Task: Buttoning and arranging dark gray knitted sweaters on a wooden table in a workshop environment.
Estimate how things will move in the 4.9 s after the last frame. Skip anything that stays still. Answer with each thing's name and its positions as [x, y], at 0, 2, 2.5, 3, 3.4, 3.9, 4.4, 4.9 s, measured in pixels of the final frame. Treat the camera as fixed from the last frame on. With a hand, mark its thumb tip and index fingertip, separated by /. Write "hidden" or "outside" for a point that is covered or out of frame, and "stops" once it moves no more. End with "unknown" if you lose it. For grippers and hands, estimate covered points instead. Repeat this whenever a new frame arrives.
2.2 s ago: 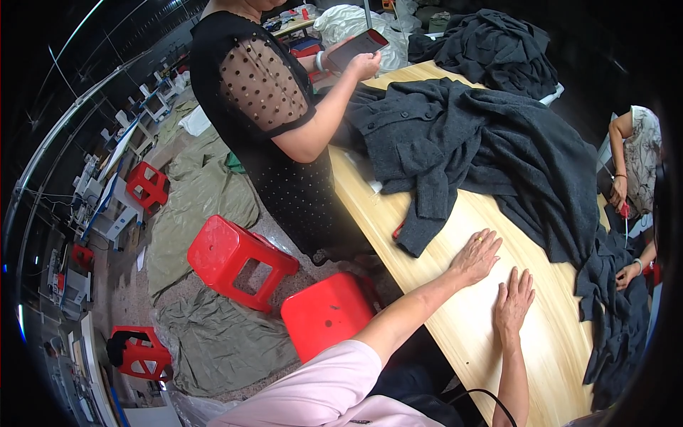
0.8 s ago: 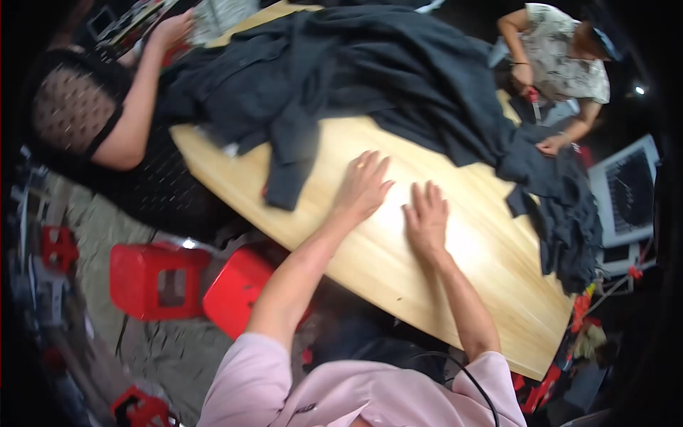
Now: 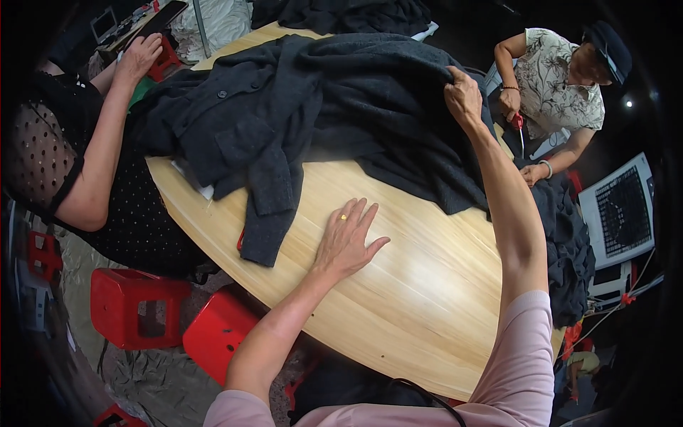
dark gray buttoned knit cardigan: [411, 112] [550, 354] [495, 368] [489, 369] [474, 373] [462, 357] [495, 370] [492, 351]
right hand: [453, 82]/[447, 67] [570, 354]/[568, 341] [506, 361]/[513, 355] [482, 381]/[493, 366] [463, 402]/[477, 379] [458, 408]/[461, 406] [506, 417]/[525, 406] [500, 375]/[510, 377]

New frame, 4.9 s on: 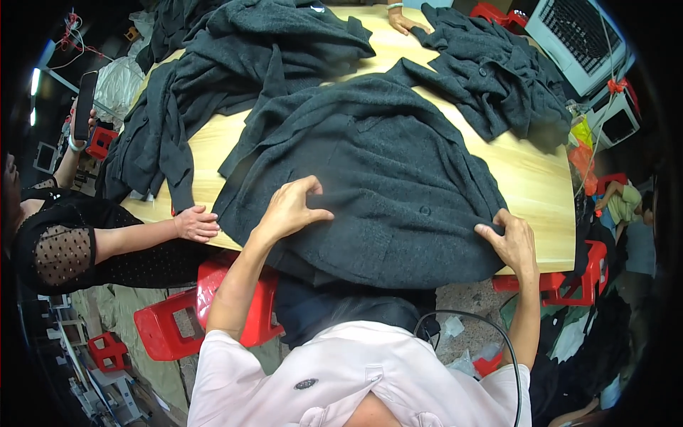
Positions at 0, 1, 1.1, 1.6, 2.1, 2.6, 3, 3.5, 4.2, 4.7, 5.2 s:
dark gray buttoned knit cardigan: [368, 187] [376, 183] [377, 182] [380, 182] [388, 189] [387, 197] [384, 193] [366, 187] [385, 199] [379, 199] [377, 195]
left hand: [331, 214]/[316, 192] [368, 133]/[367, 108] [367, 132]/[367, 107] [348, 102]/[354, 89] [266, 103]/[279, 80] [273, 122]/[275, 108] [354, 229]/[359, 217] [316, 225]/[301, 207] [348, 182]/[333, 162] [298, 172]/[309, 155] [280, 146]/[311, 145]
right hand: [479, 229]/[500, 229] [448, 148]/[465, 128] [446, 146]/[459, 122] [517, 119]/[512, 103] [535, 160]/[529, 151] [501, 182]/[515, 165] [435, 236]/[440, 224] [394, 203]/[399, 192] [514, 168]/[508, 156] [487, 190]/[489, 181] [453, 197]/[455, 168]

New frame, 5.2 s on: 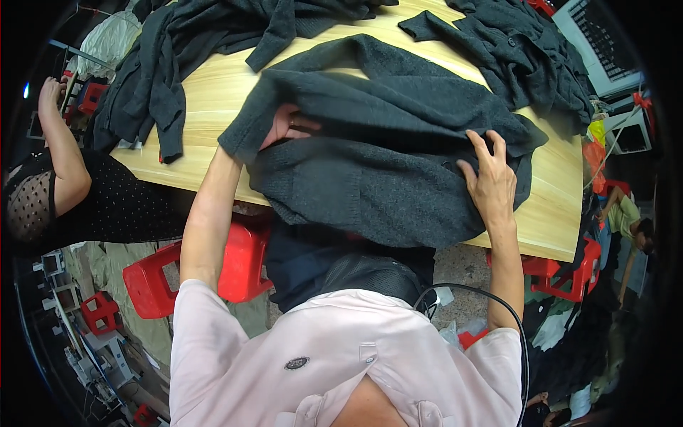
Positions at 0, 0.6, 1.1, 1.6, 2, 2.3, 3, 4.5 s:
dark gray buttoned knit cardigan: [386, 147] [387, 152] [394, 153] [384, 155] [385, 153] [372, 156] [363, 161] [383, 162]
left hand: [281, 85]/[315, 88] [255, 116]/[273, 113] [306, 183]/[301, 167] [287, 197]/[285, 187] [279, 172]/[269, 152] [278, 175]/[274, 154] [270, 163]/[275, 152] [286, 158]/[286, 156]
right hand: [466, 161]/[473, 130] [498, 156]/[498, 148] [475, 175]/[477, 173] [471, 169]/[467, 162] [455, 141]/[454, 120] [516, 142]/[499, 109] [292, 194]/[272, 179] [300, 165]/[292, 164]

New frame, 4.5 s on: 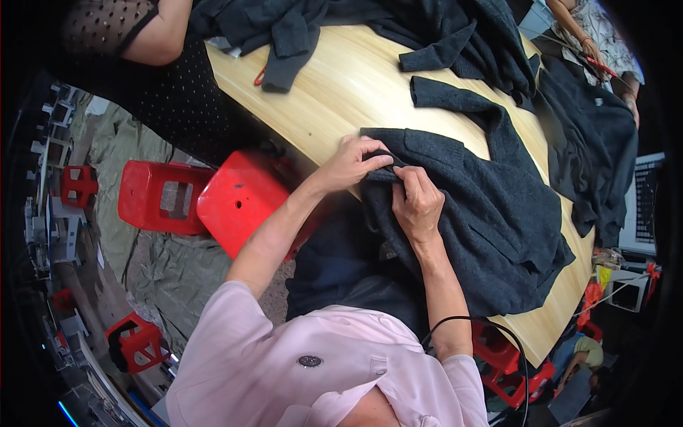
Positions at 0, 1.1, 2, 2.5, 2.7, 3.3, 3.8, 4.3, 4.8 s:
left hand: [390, 162]/[387, 160] [385, 177]/[389, 166] [389, 185]/[379, 174] [404, 172]/[409, 164] [423, 180]/[422, 176] [408, 175]/[412, 168] [436, 184]/[434, 177] [440, 184]/[435, 177] [443, 182]/[437, 178]
right hand: [401, 178]/[399, 174] [393, 182]/[396, 186] [453, 205]/[462, 198] [449, 219]/[464, 207] [450, 225]/[459, 222] [449, 222]/[458, 219] [463, 206]/[467, 201] [441, 197]/[445, 187] [445, 196]/[444, 187]

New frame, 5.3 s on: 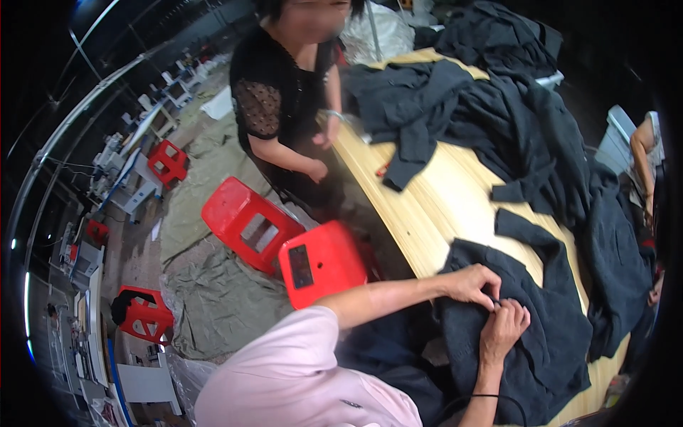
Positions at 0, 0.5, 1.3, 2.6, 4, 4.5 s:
dark gray buttoned knit cardigan: [518, 331] [517, 322] [516, 343] [523, 338] [510, 311] [507, 315]
left hand: [490, 311]/[492, 298] [489, 297]/[490, 293] [492, 325]/[499, 313] [507, 330]/[508, 327] [507, 308]/[504, 307] [516, 334]/[523, 326]
right hand: [497, 307]/[497, 309] [496, 306]/[496, 309] [496, 340]/[504, 333] [508, 342]/[510, 340] [517, 314]/[519, 313] [513, 347]/[521, 337]

